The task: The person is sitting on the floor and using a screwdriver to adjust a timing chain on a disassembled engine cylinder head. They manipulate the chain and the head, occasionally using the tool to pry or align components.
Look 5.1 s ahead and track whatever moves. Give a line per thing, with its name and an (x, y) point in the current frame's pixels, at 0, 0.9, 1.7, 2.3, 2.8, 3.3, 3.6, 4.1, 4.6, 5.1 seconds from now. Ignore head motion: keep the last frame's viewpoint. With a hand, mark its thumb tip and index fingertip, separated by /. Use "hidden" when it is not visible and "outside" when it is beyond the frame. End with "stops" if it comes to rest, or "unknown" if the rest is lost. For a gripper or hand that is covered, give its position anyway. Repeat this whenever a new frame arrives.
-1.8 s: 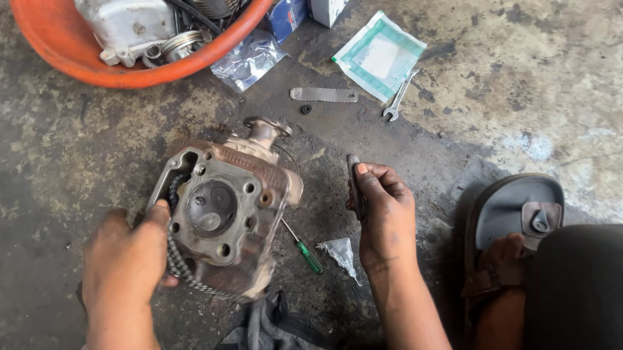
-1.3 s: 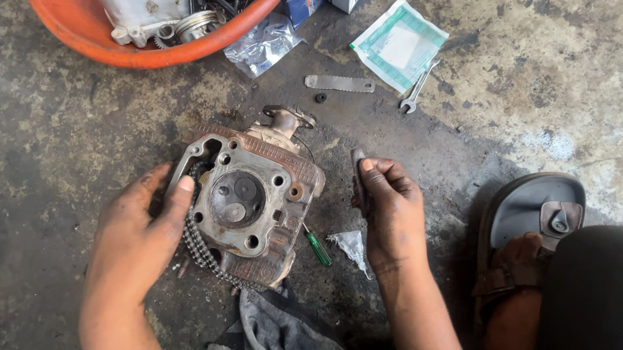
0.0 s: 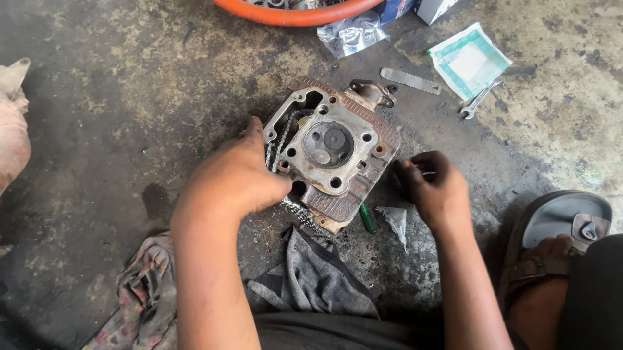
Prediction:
engine cylinder head with timing chain: (331, 154) (333, 146) (354, 137) (353, 134) (352, 138) (358, 134) stops
green-handled screwdriver: (366, 218) (366, 218) (366, 218) (366, 218) (366, 218) (366, 218) (370, 202) (435, 203) (482, 184) (483, 185)
left hand: (274, 187)/(248, 115) (307, 140)/(248, 105) (330, 151)/(269, 128) (333, 193)/(301, 109) (317, 187)/(309, 107) (315, 186)/(313, 107) (313, 183)/(313, 104) (317, 182)/(318, 101) (319, 188)/(319, 104) (321, 189)/(321, 103)
right hand: (406, 165)/(415, 165) (350, 223)/(373, 175) (430, 153)/(419, 153) (402, 200)/(426, 169) (371, 300)/(359, 273) (433, 193)/(446, 188) (369, 226)/(395, 220) (432, 213)/(435, 198) (499, 190)/(507, 173) (506, 187)/(519, 171)

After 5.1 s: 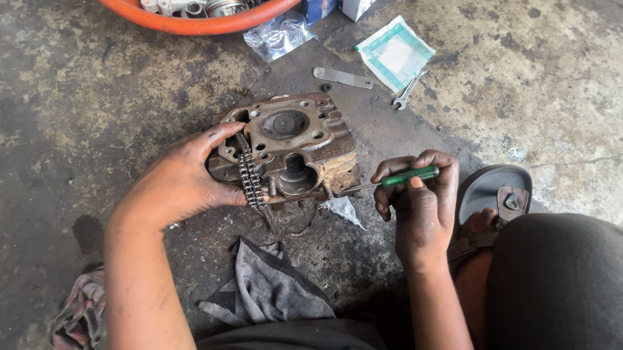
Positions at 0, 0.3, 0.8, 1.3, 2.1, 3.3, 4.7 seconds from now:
engine cylinder head with timing chain: (285, 148) (284, 147) (285, 146) (285, 153) (286, 144) (289, 137) (285, 132)
green-handled screwdriver: (394, 180) (393, 182) (392, 176) (360, 188) (381, 177) (371, 180) (392, 161)
left hand: (251, 206)/(241, 121) (252, 205)/(239, 121) (252, 206)/(239, 124) (238, 209)/(239, 128) (269, 178)/(235, 130) (275, 168)/(243, 122) (272, 165)/(241, 117)
right hand: (415, 178)/(422, 163) (406, 176)/(421, 167) (397, 171)/(417, 165) (362, 181)/(375, 172) (389, 166)/(406, 163) (365, 188)/(364, 174) (363, 180)/(369, 177)

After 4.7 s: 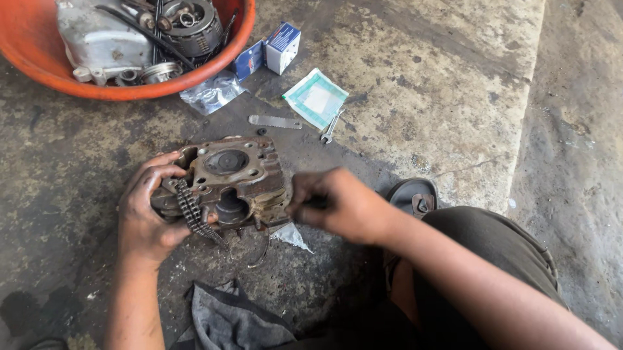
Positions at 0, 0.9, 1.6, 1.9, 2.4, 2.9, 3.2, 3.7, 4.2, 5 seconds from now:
green-handled screwdriver: (310, 202) (306, 205) (296, 219) (293, 214) (301, 215) (291, 222) (302, 217) (307, 205) (311, 208) (297, 209)
right hand: (295, 218)/(301, 214) (295, 213)/(304, 212) (286, 222)/(301, 226) (281, 217)/(293, 221) (290, 222)/(302, 221) (284, 226)/(289, 216) (295, 229)/(290, 225) (303, 217)/(297, 212) (296, 219)/(283, 208) (292, 213)/(292, 206)

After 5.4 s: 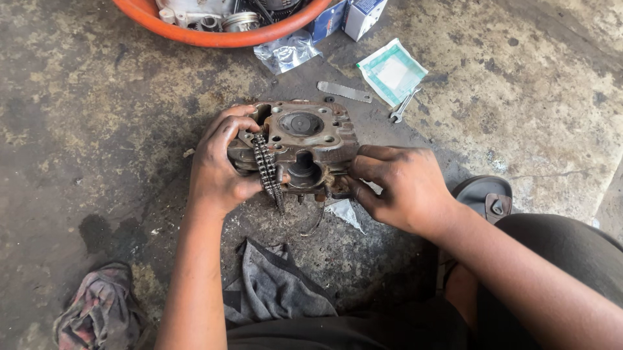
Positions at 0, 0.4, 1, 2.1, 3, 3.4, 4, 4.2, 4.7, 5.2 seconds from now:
engine cylinder head with timing chain: (297, 149) (301, 147) (300, 148) (302, 150) (305, 147) (309, 145) (306, 148) (307, 148) (302, 142) (307, 151)
green-handled screwdriver: (358, 178) (380, 177) (372, 185) (375, 183) (389, 182) (389, 187) (403, 169) (383, 176) (378, 167) (381, 186)
right hand: (358, 187)/(355, 174) (368, 179)/(367, 187) (365, 189)/(368, 181) (359, 185)/(375, 179) (378, 184)/(382, 178) (370, 188)/(373, 184) (389, 170)/(392, 168) (369, 177)/(373, 171) (351, 154)/(357, 156) (370, 190)/(370, 181)

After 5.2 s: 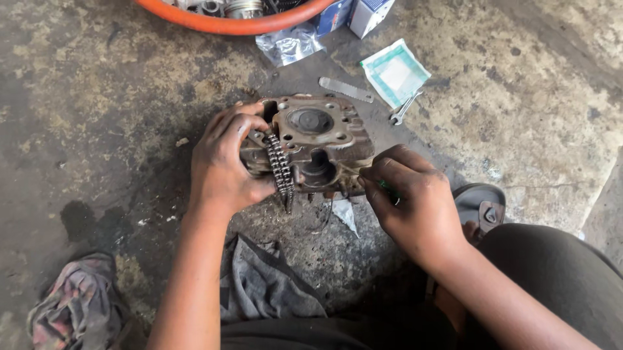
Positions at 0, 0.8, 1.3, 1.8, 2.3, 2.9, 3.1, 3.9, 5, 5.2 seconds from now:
green-handled screwdriver: (382, 185) (381, 177) (401, 188) (381, 177) (380, 178) (378, 180) (376, 180) (366, 176) (374, 189) (374, 172)
right hand: (370, 188)/(371, 179) (373, 180)/(377, 175) (369, 196)/(377, 199) (363, 173)/(376, 174) (524, 75)/(500, 91) (367, 181)/(366, 177) (386, 143)/(389, 150) (363, 183)/(371, 185) (398, 203)/(379, 191) (392, 189)/(368, 176)

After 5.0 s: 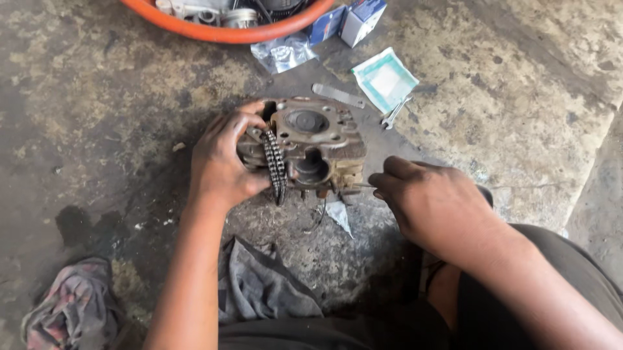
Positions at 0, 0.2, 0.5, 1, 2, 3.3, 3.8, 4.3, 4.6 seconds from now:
green-handled screwdriver: (374, 187) (374, 170) (373, 180) (400, 185) (425, 165) (416, 137) (409, 149) (395, 142) hidden
right hand: (398, 199)/(379, 188) (392, 185)/(368, 174) (368, 182)/(369, 177) (388, 188)/(380, 185) (427, 164)/(412, 167) (414, 147)/(409, 140) (397, 147)/(390, 147) (394, 148)/(388, 147) (421, 161)/(415, 157)

